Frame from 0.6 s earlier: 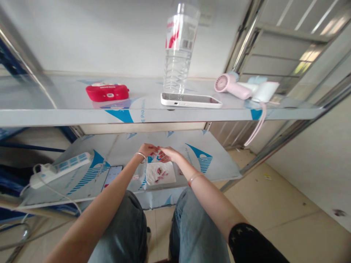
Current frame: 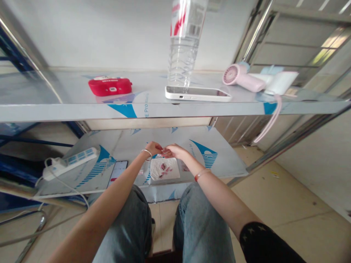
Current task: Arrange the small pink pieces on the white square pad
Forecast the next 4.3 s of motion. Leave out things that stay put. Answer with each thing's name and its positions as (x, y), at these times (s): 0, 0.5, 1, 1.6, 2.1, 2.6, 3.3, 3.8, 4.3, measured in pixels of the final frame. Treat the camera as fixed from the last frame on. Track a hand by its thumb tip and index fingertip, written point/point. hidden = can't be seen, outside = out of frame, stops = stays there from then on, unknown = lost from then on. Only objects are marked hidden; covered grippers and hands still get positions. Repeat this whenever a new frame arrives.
right hand: (165, 150)/(161, 152) (165, 153)/(163, 153) (165, 155)/(163, 154) (165, 154)/(163, 157) (165, 152)/(165, 156) (163, 154)/(166, 158) (163, 153)/(166, 158) (163, 152)/(166, 158) (166, 147)/(165, 155)

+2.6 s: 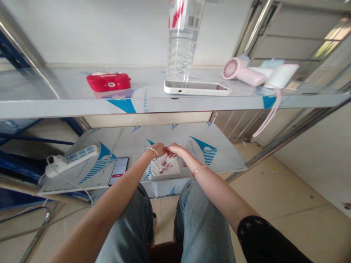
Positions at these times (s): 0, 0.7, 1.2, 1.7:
left hand: (165, 151)/(163, 152) (162, 149)/(164, 151) (163, 153)/(165, 150) (162, 152)/(165, 145)
right hand: (163, 150)/(166, 154) (163, 149)/(166, 154) (163, 148)/(166, 154) (166, 144)/(165, 151)

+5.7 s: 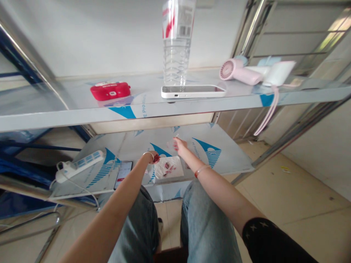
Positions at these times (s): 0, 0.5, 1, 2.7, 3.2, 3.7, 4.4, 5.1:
small clear plastic bag: (172, 144) (172, 145) (173, 146) hidden (167, 150) (168, 150) (168, 150) (171, 150)

